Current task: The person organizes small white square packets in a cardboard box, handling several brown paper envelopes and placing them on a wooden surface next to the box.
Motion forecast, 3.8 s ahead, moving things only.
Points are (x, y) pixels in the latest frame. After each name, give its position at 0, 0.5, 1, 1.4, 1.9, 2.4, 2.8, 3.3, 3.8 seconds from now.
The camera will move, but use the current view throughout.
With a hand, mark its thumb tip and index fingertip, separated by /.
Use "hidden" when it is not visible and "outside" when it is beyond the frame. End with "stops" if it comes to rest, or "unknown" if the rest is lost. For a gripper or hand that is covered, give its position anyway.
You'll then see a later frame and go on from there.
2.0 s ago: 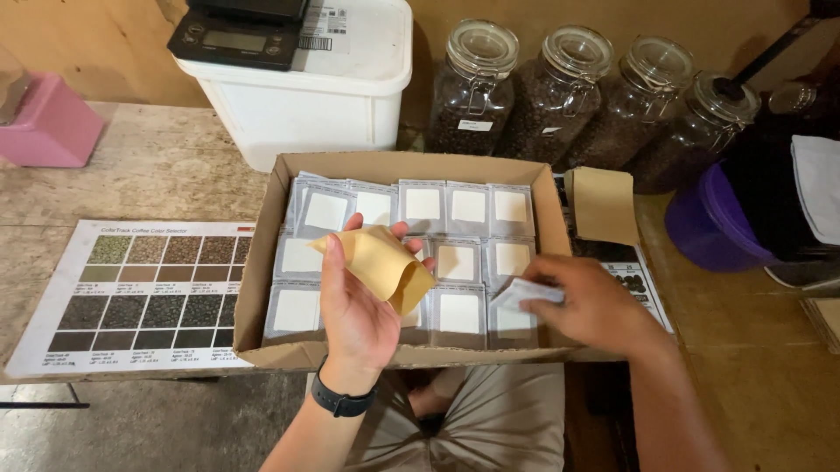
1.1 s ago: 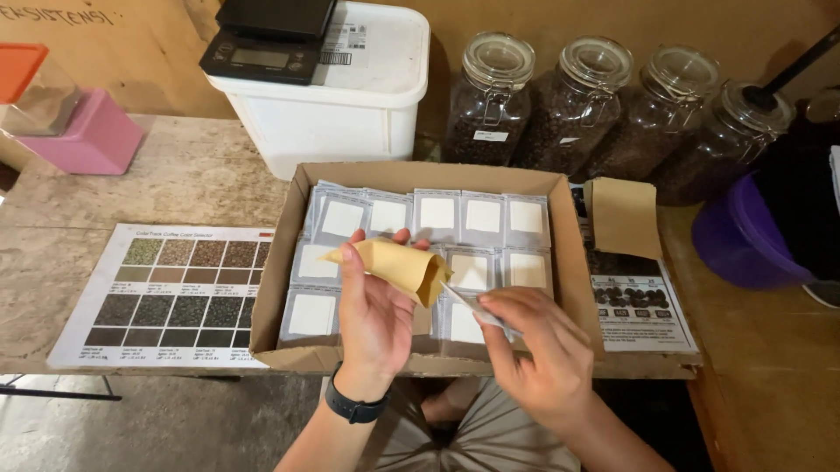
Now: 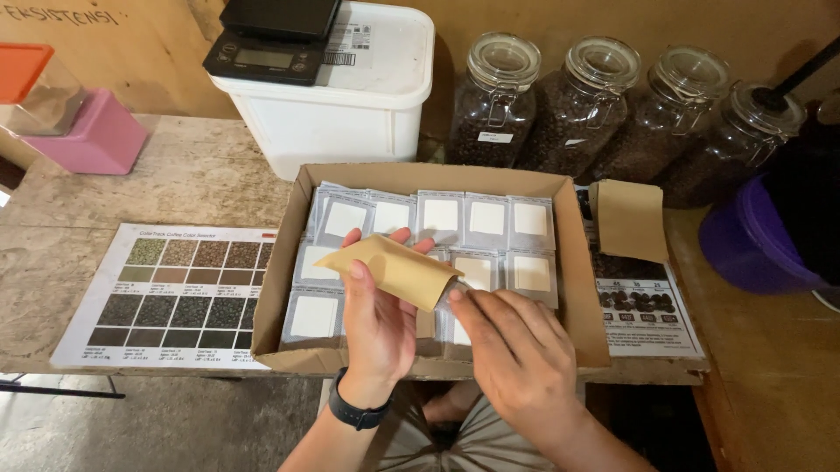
brown paper envelope: (398, 270) (399, 272) (405, 274) (405, 274) (416, 284) (409, 289) (477, 290) (515, 278) (502, 315)
small white square packet: (453, 294) (447, 332) (447, 313) (446, 310) hidden hidden hidden hidden hidden
left hand: (355, 265)/(362, 229) (349, 261)/(367, 231) (355, 257)/(380, 230) (355, 257)/(379, 230) (374, 265)/(393, 232) (388, 269)/(403, 232) (399, 274)/(440, 263) (489, 330)/(482, 296) (490, 331)/(485, 320)
right hand: (465, 314)/(458, 295) (466, 329)/(443, 306) (470, 317)/(462, 304) (466, 321)/(460, 303) (449, 334)/(440, 305) (431, 332)/(436, 302) (516, 309)/(511, 300) (526, 301)/(534, 283) (521, 326)/(504, 336)

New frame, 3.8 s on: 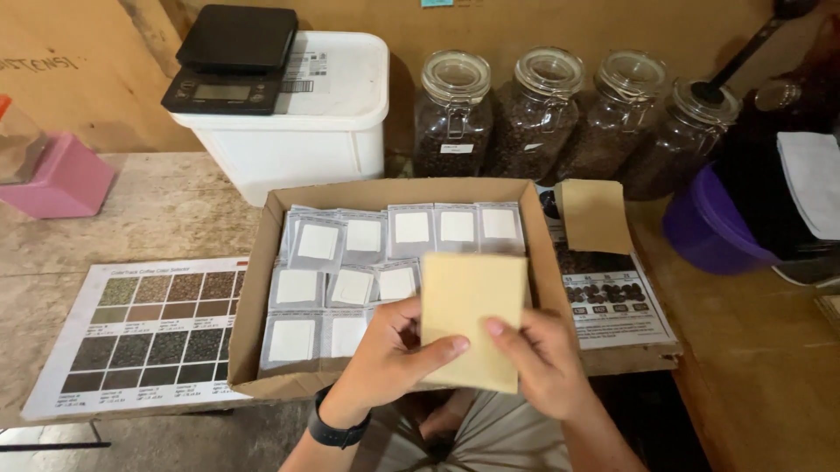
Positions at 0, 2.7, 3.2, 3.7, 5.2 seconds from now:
brown paper envelope: (472, 321) outside outside outside outside
brown paper envelope: (595, 216) (595, 216) (595, 216) (595, 216) (563, 245)
right hand: (491, 330)/(477, 341) outside outside outside (644, 244)/(630, 242)

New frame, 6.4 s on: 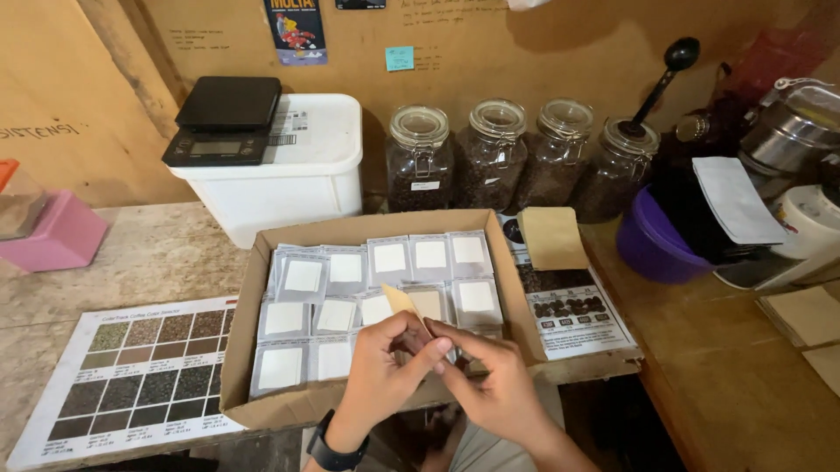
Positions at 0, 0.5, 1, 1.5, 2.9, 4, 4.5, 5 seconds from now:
brown paper envelope: (409, 315) (412, 313) (406, 310) (416, 309) (408, 353) (338, 323) (341, 314) (345, 308)
left hand: (449, 341)/(433, 352) (445, 334)/(438, 346) (435, 325)/(433, 342) (450, 333)/(454, 339) (410, 364)/(375, 271) (297, 319)/(298, 278) (291, 305)/(299, 279) (294, 301)/(303, 277)
right hand: (441, 359)/(429, 322) (449, 350)/(439, 334) (451, 334)/(443, 322) (453, 347)/(455, 331) (420, 405)/(414, 383) (457, 365)/(439, 353) (485, 325)/(476, 311) (490, 292)/(485, 294)

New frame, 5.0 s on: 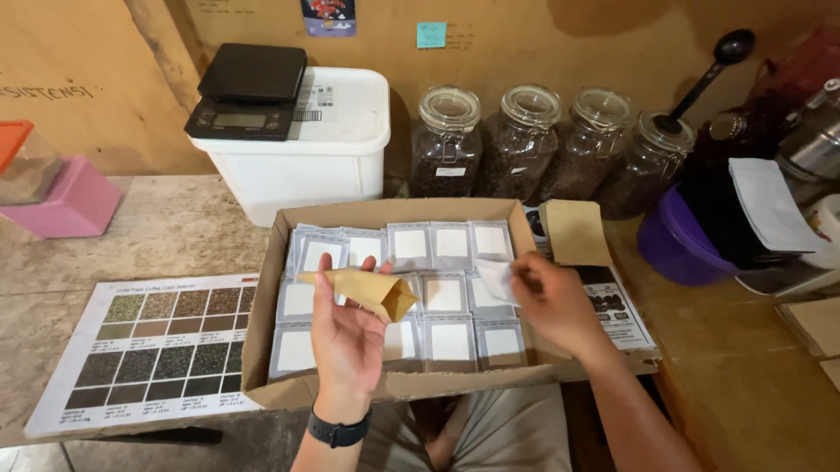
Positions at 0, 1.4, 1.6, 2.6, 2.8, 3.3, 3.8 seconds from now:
brown paper envelope: (367, 290) (357, 293) (352, 293) (371, 293) (375, 294) (388, 299) (456, 293)
small white square packet: (497, 279) (436, 332) (431, 325) (427, 309) (421, 313) hidden hidden
left hand: (319, 280)/(327, 256) (306, 287)/(329, 264) (308, 291)/(321, 261) (329, 282)/(344, 260) (334, 281)/(350, 258) (351, 281)/(370, 259) (427, 310)/(435, 296)
right hand: (514, 281)/(508, 283) (444, 339)/(452, 335) (443, 333)/(447, 331) (442, 318)/(437, 305) (429, 321)/(425, 307) (412, 331)/(412, 315) (489, 307)/(501, 284)

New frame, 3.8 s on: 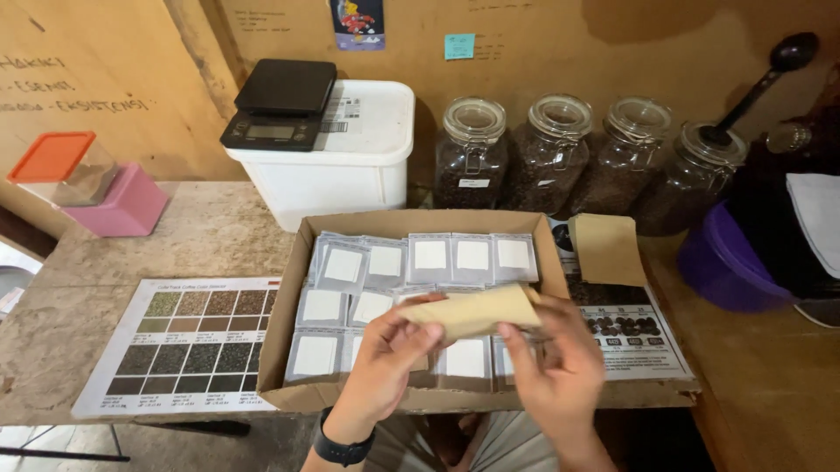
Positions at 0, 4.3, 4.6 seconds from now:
brown paper envelope: (470, 313) outside outside
right hand: (503, 329)/(518, 306) outside outside

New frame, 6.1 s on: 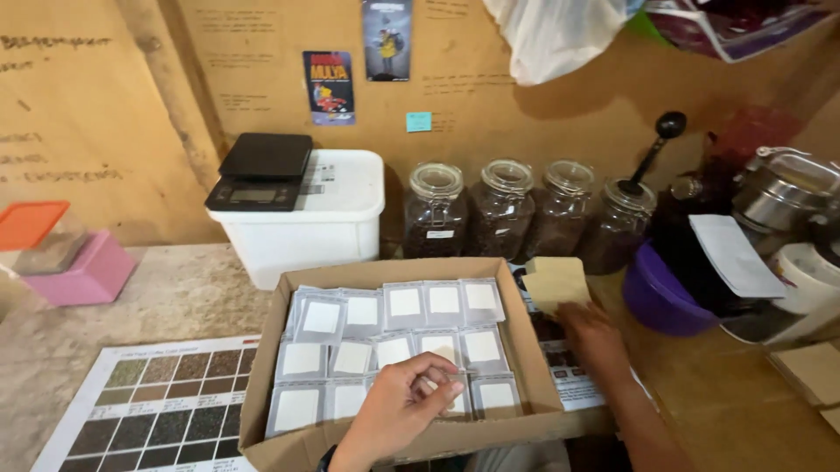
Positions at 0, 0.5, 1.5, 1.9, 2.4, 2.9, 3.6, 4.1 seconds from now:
brown paper envelope: (556, 288) (524, 329) (459, 349) (460, 356) (462, 370) (459, 361) (462, 345) (438, 341)
left hand: (458, 384)/(459, 377) (447, 363)/(445, 342) (431, 355)/(434, 364) (484, 366)/(469, 370) (490, 371)/(469, 381) (490, 374)/(479, 382) (471, 364)/(469, 370) (446, 366)/(427, 309)
right hand: (567, 323)/(560, 310) (571, 320)/(561, 320) (495, 348)/(492, 346) (490, 357)/(485, 354) (485, 370)/(472, 358) (484, 370)/(472, 361) (476, 374)/(484, 349) (479, 376)/(472, 364)

